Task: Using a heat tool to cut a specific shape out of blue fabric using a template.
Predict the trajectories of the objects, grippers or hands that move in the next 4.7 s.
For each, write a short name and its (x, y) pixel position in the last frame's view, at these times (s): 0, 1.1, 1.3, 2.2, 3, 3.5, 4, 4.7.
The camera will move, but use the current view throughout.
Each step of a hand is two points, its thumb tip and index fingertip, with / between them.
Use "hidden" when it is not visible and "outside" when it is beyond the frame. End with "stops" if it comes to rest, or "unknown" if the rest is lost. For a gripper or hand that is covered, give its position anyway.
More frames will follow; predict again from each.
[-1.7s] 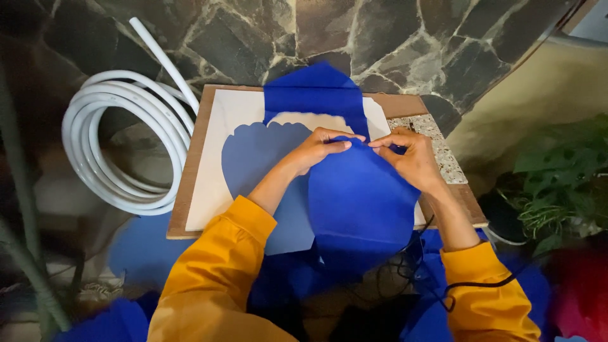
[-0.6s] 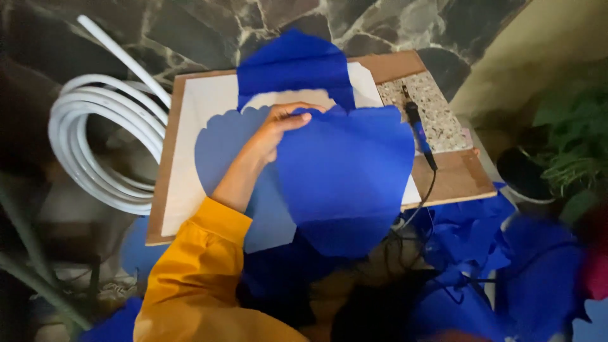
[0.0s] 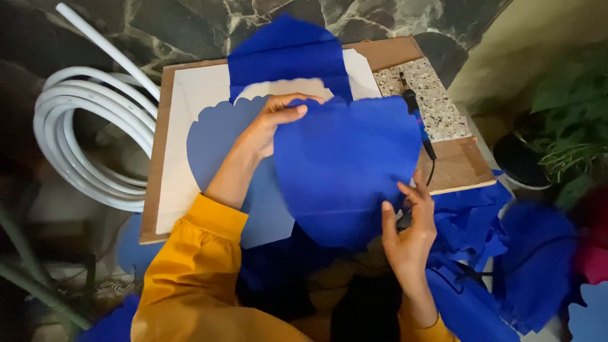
dark blue scalloped fabric petal: (347, 173) (340, 198) (339, 201) (341, 199) (348, 191) (342, 195) (337, 180) (331, 179)
left hand: (306, 110)/(313, 103) (333, 150)/(348, 120) (341, 162)/(357, 129) (340, 163)/(359, 148) (337, 152)/(359, 133) (338, 147)/(356, 129) (295, 70)/(304, 88) (315, 122)/(332, 101)
right hand: (386, 203)/(397, 184) (390, 221)/(380, 194) (390, 222)/(379, 196) (392, 220)/(383, 193) (398, 214)/(398, 187) (366, 131)/(371, 111) (369, 109)/(366, 106) (360, 114)/(359, 101)

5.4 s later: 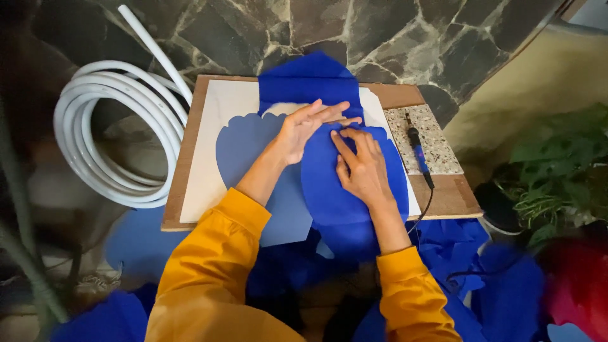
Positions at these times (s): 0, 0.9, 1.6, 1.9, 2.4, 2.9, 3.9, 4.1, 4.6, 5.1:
left hand: (316, 100)/(346, 101) (301, 89)/(351, 99) (298, 87)/(349, 95) (299, 90)/(350, 97) (300, 89)/(352, 94) (295, 89)/(347, 94) (292, 88)/(344, 93) (302, 94)/(345, 93) (320, 141)/(346, 100) (323, 141)/(349, 104)
right hand: (340, 155)/(331, 132) (335, 156)/(326, 140) (326, 164)/(314, 143) (324, 164)/(317, 148) (326, 163)/(316, 143) (325, 163)/(314, 143) (325, 163)/(313, 144) (325, 162)/(314, 143) (331, 156)/(325, 142) outside

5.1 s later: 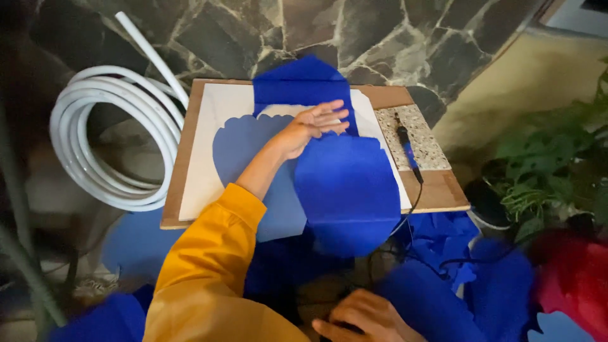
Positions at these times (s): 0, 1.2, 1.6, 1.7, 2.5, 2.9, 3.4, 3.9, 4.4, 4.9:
dark blue scalloped fabric petal: (348, 193) outside outside outside outside (427, 328) (427, 328) (427, 328) (427, 328) hidden
light blue petal template: (261, 175) (261, 175) (261, 175) (261, 175) (261, 175) (261, 175) (260, 190) (202, 189) (158, 195) (190, 230)
dark blue fabric sheet with cutout: (302, 85) (302, 85) (302, 85) (302, 85) (302, 85) (302, 85) (318, 102) (294, 114) (328, 178) (318, 167)
left hand: (317, 140)/(341, 104) outside outside outside outside/(378, 310) (294, 256)/(287, 209) (225, 255)/(254, 215) (173, 264)/(176, 201) (137, 262)/(117, 215) (168, 273)/(163, 232)
right hand: (324, 334)/(315, 326) outside outside outside outside (398, 340)/(397, 324) (337, 218)/(335, 195) (332, 243)/(324, 233) (356, 330)/(343, 283) (303, 169)/(310, 138)

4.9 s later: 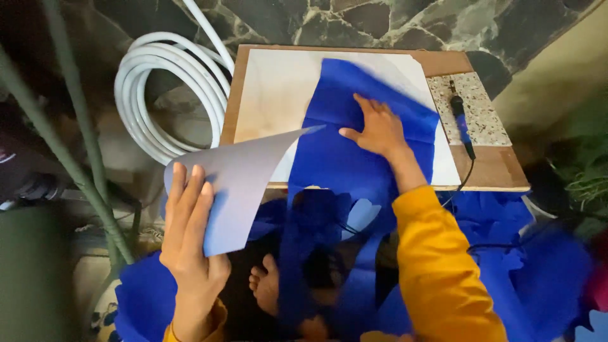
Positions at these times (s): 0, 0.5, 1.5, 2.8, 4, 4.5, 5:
light blue petal template: (237, 185) (345, 90) (355, 118) (344, 127) (347, 123) (338, 121) (338, 121)
dark blue fabric sheet with cutout: (361, 133) (374, 175) (356, 132) (344, 138) (343, 132) (345, 126) (345, 126)
left hand: (220, 221)/(216, 184) (321, 163)/(346, 132) (332, 119)/(322, 100) (317, 138)/(312, 113) (323, 127)/(318, 107) (356, 133)/(360, 112) (353, 131)/(359, 109)
right hand: (346, 134)/(356, 101) (413, 106)/(404, 93) (391, 108)/(403, 89) (379, 151)/(380, 138) (376, 149)/(383, 131) (373, 179)/(378, 149) (587, 325)/(563, 297)

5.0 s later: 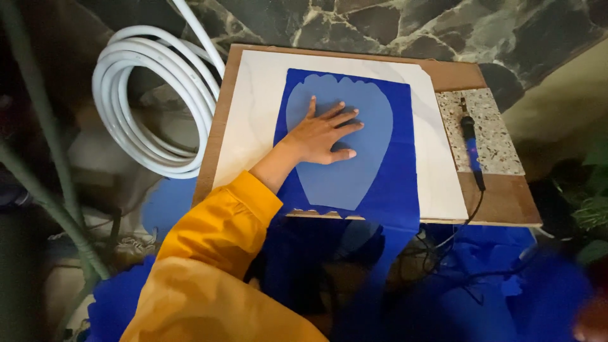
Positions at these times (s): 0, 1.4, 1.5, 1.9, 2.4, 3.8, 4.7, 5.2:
blue and black soldering iron: (471, 146) (491, 126) (497, 121) (439, 130) (429, 122) (404, 133) (398, 148) (391, 154)
left hand: (353, 152)/(360, 127) (352, 151)/(358, 127) (353, 152)/(359, 128) (355, 162)/(359, 135) stops
right hand: outside/(567, 335) (477, 121)/(484, 112) (482, 114)/(491, 113) (423, 124)/(429, 126) (417, 116)/(422, 119) (405, 127)/(408, 127) (397, 143)/(402, 142) (391, 150)/(396, 151)

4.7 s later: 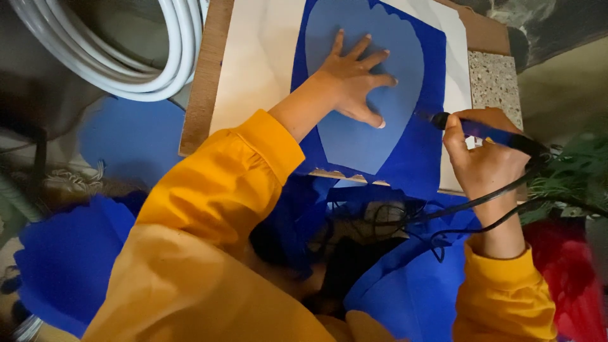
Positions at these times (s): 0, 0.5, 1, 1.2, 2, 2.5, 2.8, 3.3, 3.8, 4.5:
blue and black soldering iron: (477, 130) (470, 137) (465, 149) (464, 153) (455, 176) (447, 188) (445, 193) (444, 197) (467, 144) (450, 171)
left hand: (380, 127)/(392, 79) (377, 126)/(393, 83) (374, 138)/(390, 91) (375, 137)/(390, 88) (378, 138)/(390, 89) (377, 138)/(390, 91) (378, 137)/(392, 90) (377, 138)/(393, 91) (387, 136)/(396, 98) (387, 140)/(394, 102)
right hand: (453, 119)/(459, 119) (446, 127)/(451, 129) (437, 139)/(447, 137) (435, 142)/(444, 140) (425, 160)/(435, 162) (417, 173)/(425, 174) (414, 179)/(419, 179) (414, 185)/(420, 183) (457, 148)/(453, 136) (427, 167)/(429, 153)

